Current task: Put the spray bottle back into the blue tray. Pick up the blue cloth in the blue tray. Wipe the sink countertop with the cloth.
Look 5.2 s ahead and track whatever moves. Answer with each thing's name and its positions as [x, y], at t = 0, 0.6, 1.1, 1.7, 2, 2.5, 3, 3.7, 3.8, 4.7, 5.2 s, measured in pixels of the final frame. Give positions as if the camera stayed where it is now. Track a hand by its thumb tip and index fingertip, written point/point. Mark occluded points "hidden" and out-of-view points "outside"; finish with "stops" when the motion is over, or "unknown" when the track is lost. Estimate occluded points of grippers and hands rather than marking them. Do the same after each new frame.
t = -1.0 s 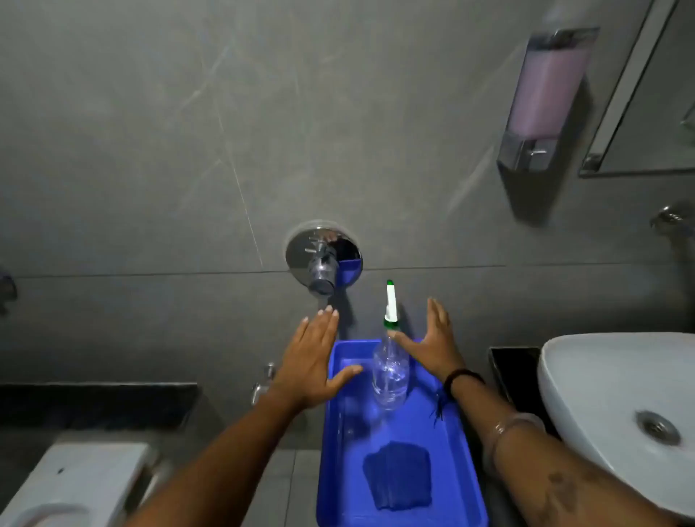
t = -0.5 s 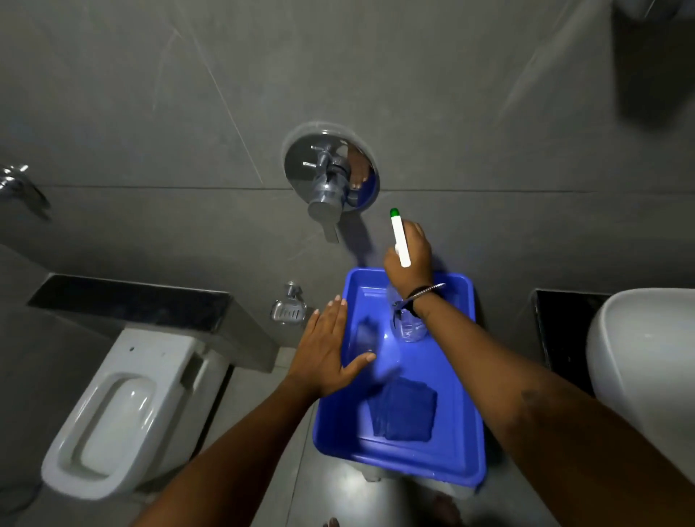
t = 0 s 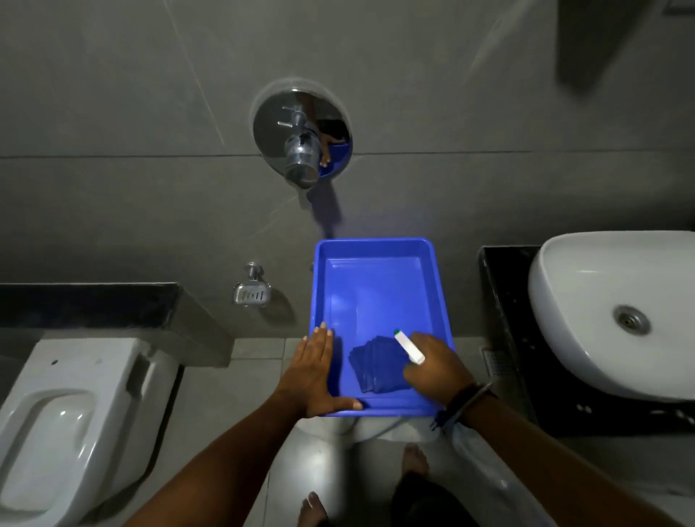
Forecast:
clear spray bottle with white and green trigger: [462, 435] [450, 453] [469, 413] [385, 254] stops
blue cloth: [380, 365] [380, 365] [380, 365] [380, 365] [386, 365] [383, 364] [382, 362] [483, 349] [520, 342] [551, 400] [501, 289]
left hand: [362, 404]/[329, 330] [361, 423]/[328, 336] [368, 397]/[333, 324] [370, 353]/[349, 352] [380, 352]/[354, 359] [385, 356]/[358, 363] [385, 353]/[374, 350] [502, 359]/[495, 351] [538, 367]/[538, 349] [631, 468]/[557, 382] [523, 338]/[514, 280]
right hand: [414, 365]/[409, 360] [405, 379]/[410, 390] [416, 319]/[410, 311] [382, 216]/[380, 204] [392, 247]/[421, 218] [400, 329]/[415, 322] [389, 351]/[396, 350] [593, 344]/[591, 352] [652, 336]/[648, 345] [632, 344]/[627, 341] [625, 345]/[630, 341]

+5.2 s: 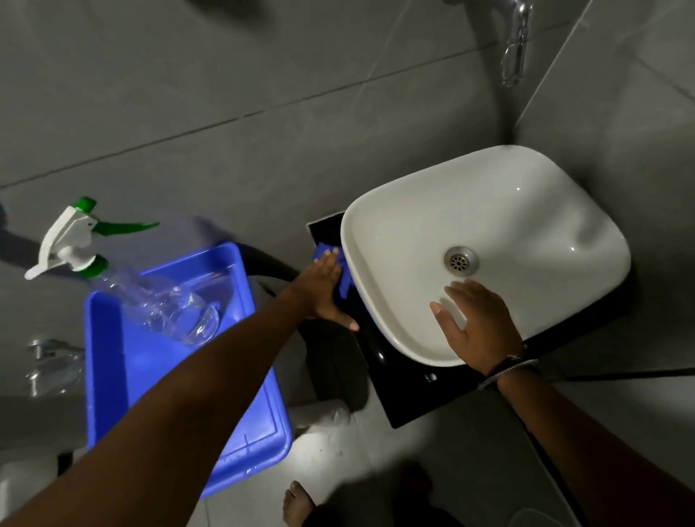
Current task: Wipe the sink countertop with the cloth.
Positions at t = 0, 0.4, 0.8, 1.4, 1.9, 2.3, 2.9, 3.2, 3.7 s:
blue cloth: [333, 268] [331, 233] [355, 317] [421, 410] [488, 371] [607, 305] [470, 385] [421, 399] [349, 423]
left hand: [354, 325]/[339, 257] [348, 290]/[343, 223] [380, 384]/[354, 300] [401, 393]/[370, 352] [438, 300]/[373, 272] [440, 300]/[372, 270] [443, 300]/[370, 269] [416, 331]/[358, 299] [307, 405]/[317, 395]
right hand: [435, 309]/[447, 296] [442, 305]/[454, 293] [442, 305]/[453, 294] [422, 431]/[421, 396] [474, 412]/[476, 367] [570, 323]/[587, 301] [405, 435]/[431, 376] [417, 448]/[407, 403] [361, 419]/[345, 394]

